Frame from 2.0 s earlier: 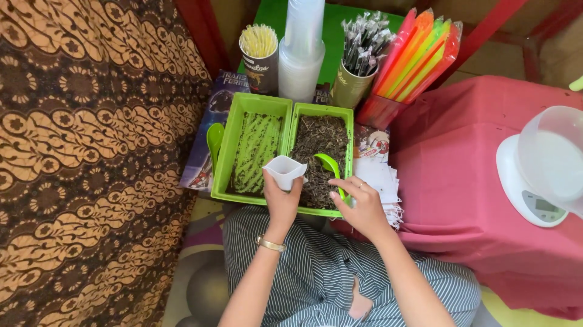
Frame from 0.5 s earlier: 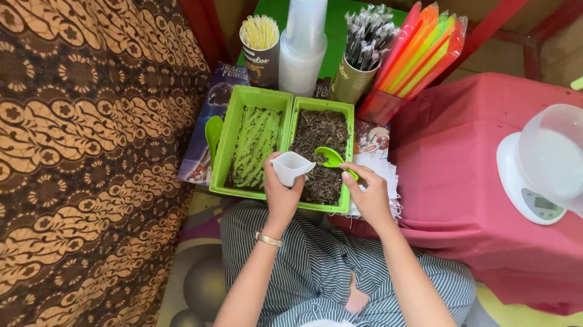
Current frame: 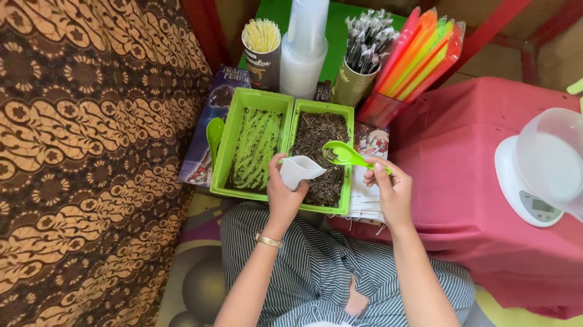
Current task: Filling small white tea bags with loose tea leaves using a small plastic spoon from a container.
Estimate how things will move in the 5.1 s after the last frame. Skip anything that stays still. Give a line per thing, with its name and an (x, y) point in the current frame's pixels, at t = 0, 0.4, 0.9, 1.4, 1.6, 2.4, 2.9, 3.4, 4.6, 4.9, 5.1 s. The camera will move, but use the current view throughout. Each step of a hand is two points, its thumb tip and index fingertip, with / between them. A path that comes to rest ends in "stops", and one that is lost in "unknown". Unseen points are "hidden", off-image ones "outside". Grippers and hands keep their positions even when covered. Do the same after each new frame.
green plastic spoon: (352, 157) (345, 158) (334, 157) stops
white drawstring tea bag: (299, 172) (301, 170) (302, 171) (304, 173) (305, 175) (301, 172) (290, 171) (328, 185) (327, 183) (327, 189) (327, 182)
left hand: (306, 180)/(286, 153) (305, 180)/(284, 152) (309, 181)/(287, 150) (314, 180)/(299, 156) (313, 181)/(307, 164) (306, 179)/(302, 160) (297, 178)/(285, 156) (338, 204)/(326, 192) (321, 185)/(320, 177) (320, 189)/(318, 185) (320, 184)/(319, 177)
right hand: (377, 164)/(367, 160) (377, 168)/(363, 162) (352, 183)/(341, 173) (359, 182)/(344, 172) (359, 183)/(345, 171) (352, 177)/(355, 159) (360, 177)/(370, 155) (335, 188)/(334, 186) (333, 188)/(333, 182) (328, 193)/(326, 181) (328, 188)/(328, 178)

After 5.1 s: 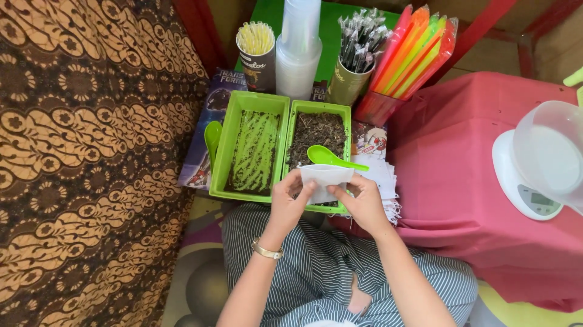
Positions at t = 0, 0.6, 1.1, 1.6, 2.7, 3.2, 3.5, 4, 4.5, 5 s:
white drawstring tea bag: (325, 182) (328, 186) (332, 179) (333, 180) (326, 186) (321, 187) (316, 176) (319, 177) (331, 170) (372, 156)
left hand: (318, 184)/(317, 176) (334, 198)/(325, 188) (325, 193)/(322, 189) (322, 191)/(320, 182) (323, 192)/(319, 188) (313, 188)/(314, 178) (303, 177)/(306, 172) (303, 178)/(302, 172) (316, 177)/(315, 169) (346, 155)/(345, 155)
right hand: (326, 188)/(326, 177) (324, 195)/(324, 183) (330, 187)/(331, 170) (327, 192)/(331, 179) (331, 182)/(328, 172) (332, 180)/(330, 175) (333, 179)/(332, 173) (335, 178)/(334, 168) (344, 175)/(340, 166) (384, 163)/(384, 149)

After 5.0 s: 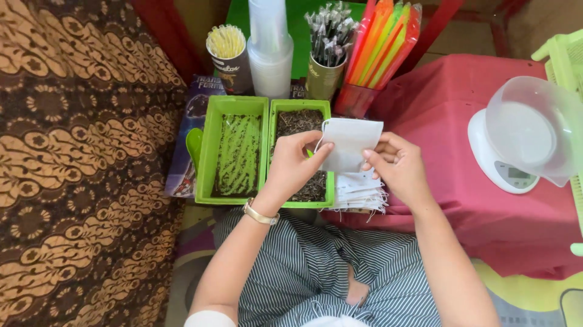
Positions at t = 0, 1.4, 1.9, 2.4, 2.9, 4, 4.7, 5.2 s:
white drawstring tea bag: (349, 144) (366, 65) (366, 65) (366, 65) (366, 65) (482, 41) (504, 41) outside
left hand: (328, 147)/(328, 147) (368, 61)/(359, 27) (259, 140)/(259, 138) (245, 166)/(245, 162) (360, 61)/(370, 18) unknown
right hand: (368, 153)/(368, 140) (450, 81)/(485, 18) (451, 137)/(446, 127) (422, 148)/(416, 136) (428, 70)/(436, 33) (526, 10)/(516, 9) (541, 24)/outside (387, 179)/(378, 172)

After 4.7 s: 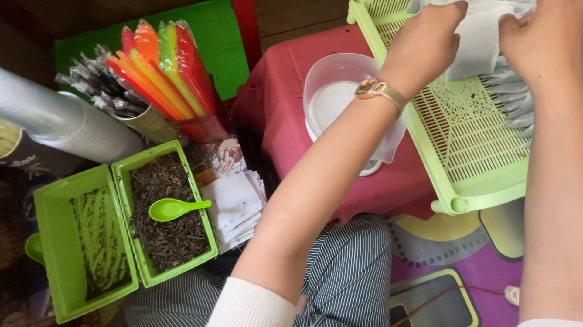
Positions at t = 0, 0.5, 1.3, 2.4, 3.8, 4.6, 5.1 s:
white drawstring tea bag: (476, 40) (565, 107) hidden hidden hidden hidden hidden
white drawstring tea bag: (231, 203) (231, 203) (231, 203) (318, 242) (316, 242) (331, 249) (324, 249)
left hand: (446, 36)/(455, 19) (316, 174)/(319, 169) (316, 209)/(320, 209) (324, 227)/(325, 218) (327, 233)/(329, 200) (345, 259)/(335, 204) (333, 239)/(334, 208)
right hand: (516, 22)/outside (355, 186)/(346, 179) (335, 204)/(331, 198) (352, 214)/(350, 200) (343, 230)/(331, 214) (351, 231)/(345, 215) (352, 229)/(342, 215)

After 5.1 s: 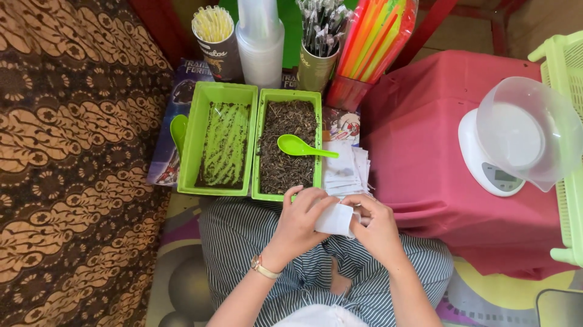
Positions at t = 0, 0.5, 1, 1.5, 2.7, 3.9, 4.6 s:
green plastic spoon: (302, 148) (302, 148) (302, 148) (302, 148) (303, 133) (299, 139) (296, 149)
white drawstring tea bag: (334, 219) (330, 211) (309, 208) (298, 185) (260, 146) (264, 149) (265, 151)
left hand: (334, 227)/(336, 196) (311, 212)/(310, 209) (314, 227)/(299, 176) (295, 190)/(301, 162) (269, 148)/(250, 126) (266, 153)/(251, 128) (273, 151)/(260, 131)
right hand: (353, 218)/(343, 204) (342, 211)/(340, 195) (319, 202)/(311, 194) (303, 187)/(296, 187) (327, 127)/(324, 120) (311, 152)/(308, 149) (311, 153)/(307, 151)

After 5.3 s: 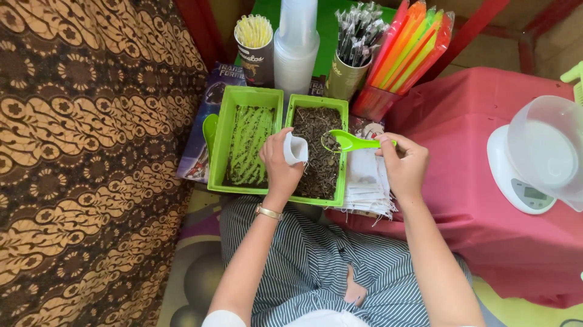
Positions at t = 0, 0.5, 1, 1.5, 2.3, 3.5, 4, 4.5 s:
green plastic spoon: (353, 143) (340, 141) (351, 129) (335, 153) (314, 141) stops
white drawstring tea bag: (295, 150) (316, 148) (299, 145) (298, 168) (320, 158) (325, 154) (328, 159) (331, 157)
left hand: (300, 158)/(293, 129) (326, 159)/(311, 126) (320, 150)/(306, 127) (293, 163)/(318, 137) (329, 180)/(324, 166) (325, 177)/(322, 169) (323, 169)/(321, 171) (317, 167)/(320, 167)
right hand: (384, 142)/(377, 136) (362, 143)/(355, 141) (382, 141)/(376, 137) (354, 158)/(349, 151) (337, 160)/(342, 161) (335, 168)/(334, 164) (331, 173)/(332, 165) (334, 166)/(334, 165)

